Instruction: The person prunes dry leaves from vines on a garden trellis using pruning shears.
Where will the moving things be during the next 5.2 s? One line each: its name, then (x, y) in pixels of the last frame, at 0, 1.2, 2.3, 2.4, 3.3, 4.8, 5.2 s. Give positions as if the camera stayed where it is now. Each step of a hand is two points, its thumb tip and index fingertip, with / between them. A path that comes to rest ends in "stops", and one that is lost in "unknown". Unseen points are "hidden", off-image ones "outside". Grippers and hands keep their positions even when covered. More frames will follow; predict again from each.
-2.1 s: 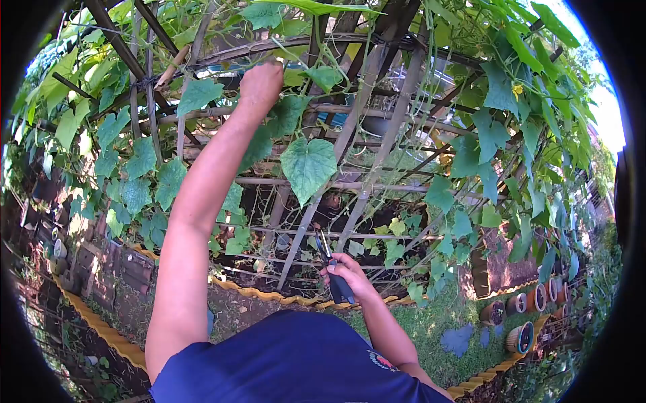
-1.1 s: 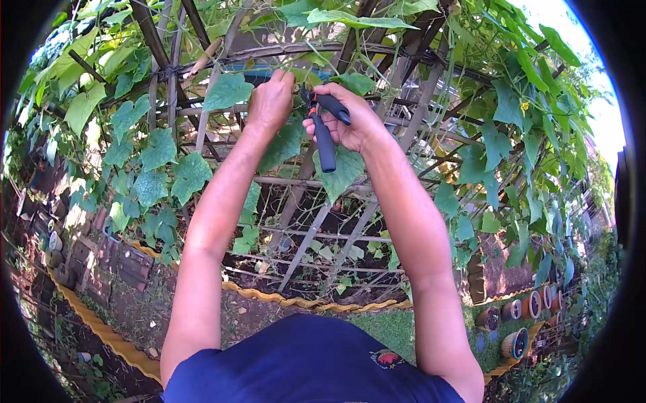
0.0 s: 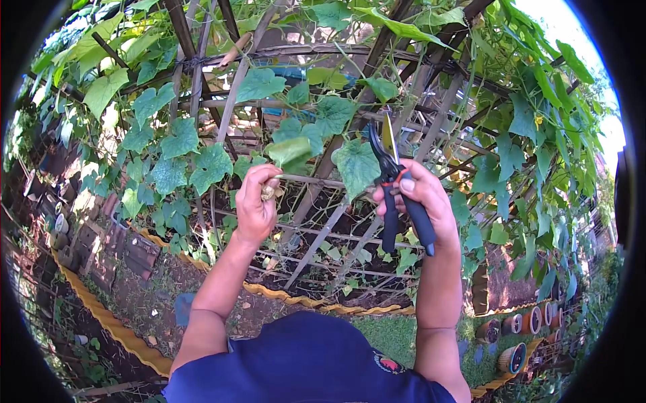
black and red pruning shears: (394, 179) (366, 295) (382, 287) (385, 289) (411, 182) (321, 87) (339, 132)
small dry leaf stalk: hidden hidden hidden hidden (288, 15) (293, 50) (295, 100)
left hand: (276, 179)/(276, 173) (247, 182)/(247, 182) (277, 350)/(275, 347) (286, 348)/(284, 346) (284, 39)/(285, 36) (282, 45)/(288, 40) (288, 98)/(292, 92)
right hand: (403, 183)/(386, 170) (370, 294)/(366, 294) (382, 284)/(375, 283) (386, 285)/(378, 284) (427, 176)/(403, 183) (338, 71)/(315, 85) (358, 120)/(328, 130)

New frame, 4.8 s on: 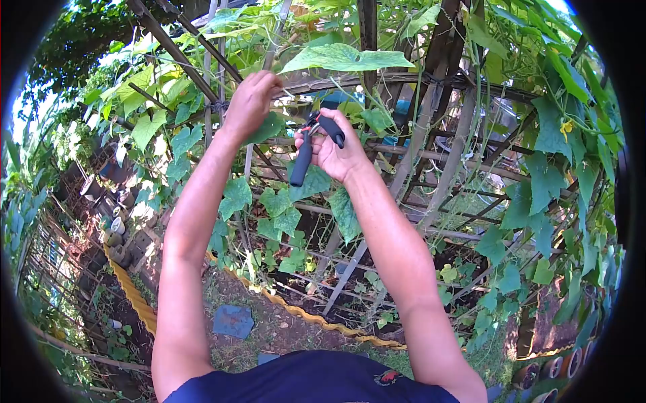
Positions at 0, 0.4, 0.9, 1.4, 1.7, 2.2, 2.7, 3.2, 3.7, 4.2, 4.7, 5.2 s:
black and red pruning shears: (313, 126) (314, 172) (370, 328) (391, 382) outside outside outside hidden hidden hidden (522, 377) hidden
small dry leaf stalk: (286, 93) (270, 146) (273, 299) hidden hidden hidden hidden hidden hidden hidden hidden hidden
left hand: (275, 90)/(279, 84) (265, 144)/(264, 139) (274, 282)/(275, 283) (295, 309)/(295, 305) (261, 388)/(258, 386) (346, 335)/(344, 330) (408, 393)/(407, 387) (424, 377)/(420, 375) (476, 366)/(472, 362) outside (504, 323)/(498, 320) (479, 290)/(479, 291)
right hand: (326, 108)/(309, 124) (332, 159)/(306, 170) (377, 323)/(367, 327) (393, 374)/(388, 380) outside outside outside outside (511, 392)/(507, 396) (521, 394)/(521, 394) (521, 376)/(519, 380) (513, 388)/(512, 391)

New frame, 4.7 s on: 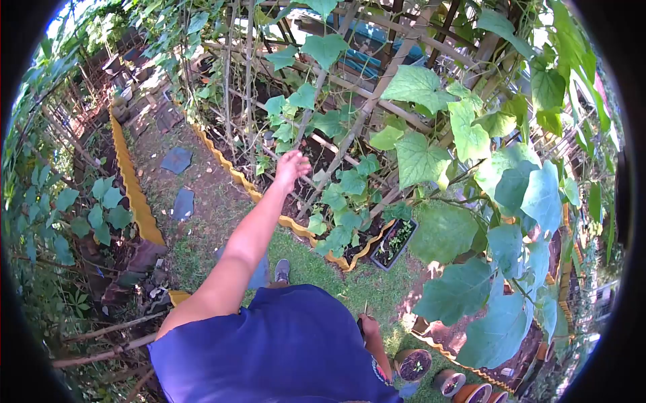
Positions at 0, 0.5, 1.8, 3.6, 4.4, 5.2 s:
left hand: (299, 154)/(299, 153) (277, 103)/(277, 103) (136, 6)/(137, 6) outside outside outside
right hand: (360, 316)/(359, 322) (341, 322)/(340, 327) (328, 283)/(330, 286) (236, 105)/(240, 111) (241, 113)/(245, 120) (247, 119)/(251, 128)

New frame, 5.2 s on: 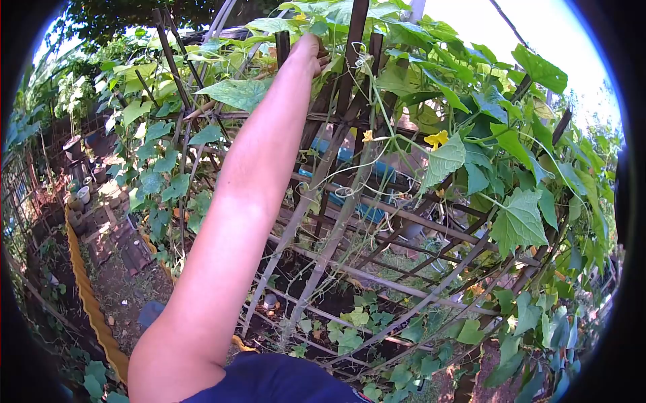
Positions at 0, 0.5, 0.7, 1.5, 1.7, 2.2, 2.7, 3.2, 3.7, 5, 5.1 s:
black and red pruning shears: hidden hidden hidden outside outside outside hidden hidden hidden (476, 377) (484, 374)
left hand: (320, 41)/(322, 41) (326, 44)/(328, 45) (325, 34)/(329, 36) (258, 369)/(256, 365) outside outside outside outside (517, 306)/(520, 297) (539, 194)/(538, 193) (538, 195)/(537, 194)
right hand: (329, 346)/(327, 349) (333, 354)/(331, 358) (335, 361)/(334, 366) outside outside outside outside outside outside (475, 383)/(472, 370) (484, 379)/(479, 364)

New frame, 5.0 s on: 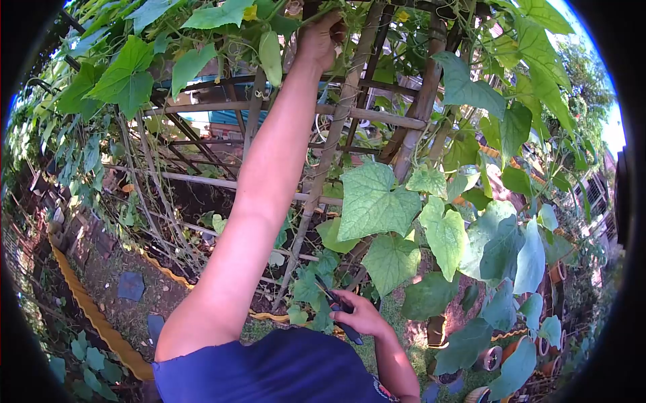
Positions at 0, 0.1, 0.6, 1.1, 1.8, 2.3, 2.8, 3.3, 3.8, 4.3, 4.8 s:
black and red pruning shears: (338, 305) (335, 303) (348, 143) (340, 85) (361, 112) (401, 138) (407, 104) (388, 63) (358, 35) (364, 39) (389, 86)
pale yellow dry leaf: hidden hidden hidden hidden (310, 35) (335, 79) outside outside outside outside (332, 48)
left hand: (336, 13)/(338, 14) (335, 16)/(338, 17) (328, 25)/(335, 29) (326, 27)/(331, 29) (328, 74)/(331, 74) (329, 136)/(322, 122) (324, 12)/outside outside outside outside (292, 105)/(308, 74)
right hand: (333, 315)/(335, 293) (329, 312)/(328, 285) (353, 129)/(342, 130) (328, 55)/(332, 71) (356, 105)/(350, 111) (403, 128)/(389, 129) (406, 109)/(401, 108) (384, 71)/(390, 62) (351, 51)/(363, 46) (355, 53)/(367, 49) (384, 84)/(392, 80)

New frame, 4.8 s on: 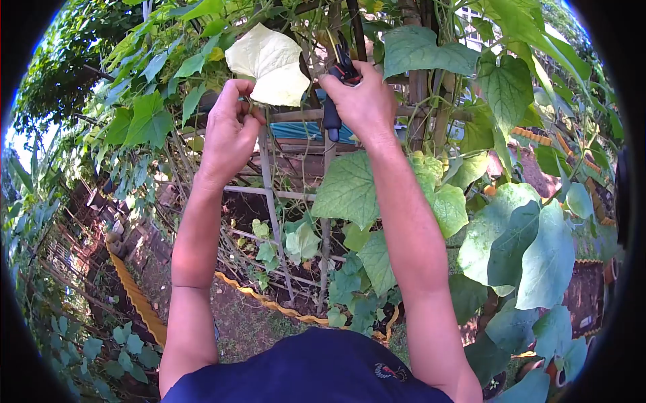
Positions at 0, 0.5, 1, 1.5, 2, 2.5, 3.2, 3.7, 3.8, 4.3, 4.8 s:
black and red pruning shears: (341, 79) (360, 144) (355, 244) (347, 304) (357, 310) (372, 280) (376, 282) (365, 275) (365, 271) (374, 273) (372, 283)
pale yellow dry leaf: (268, 65) (240, 220) (233, 213) hidden hidden hidden hidden hidden hidden hidden hidden
light green vine leaf: (356, 237) (356, 237) (356, 237) (356, 237) (356, 237) (354, 230) (319, 252) (348, 269) (354, 272) (346, 271) (315, 262)
dull green vine leaf: hidden hidden (355, 230) (355, 230) (355, 230) (355, 230) (355, 230) (355, 230) (354, 228) (351, 228) (322, 237)
left hand: (249, 119)/(253, 92) (238, 250)/(238, 239) (236, 235)/(233, 226) (261, 278)/(262, 278) (332, 278)/(341, 267) (345, 262)/(348, 245) (313, 265)/(313, 259) (350, 252)/(346, 235) (353, 244)/(352, 234) (342, 242)/(338, 239) (315, 251)/(314, 246)
right hand: (327, 80)/(350, 72) (343, 148)/(362, 127) (334, 266)/(369, 220) (338, 319)/(354, 288) (353, 310)/(360, 302) (377, 270)/(372, 278) (379, 272)/(376, 278) (375, 264)/(362, 271) (374, 259)/(362, 267) (374, 255)/(371, 262) (374, 271)/(369, 279)

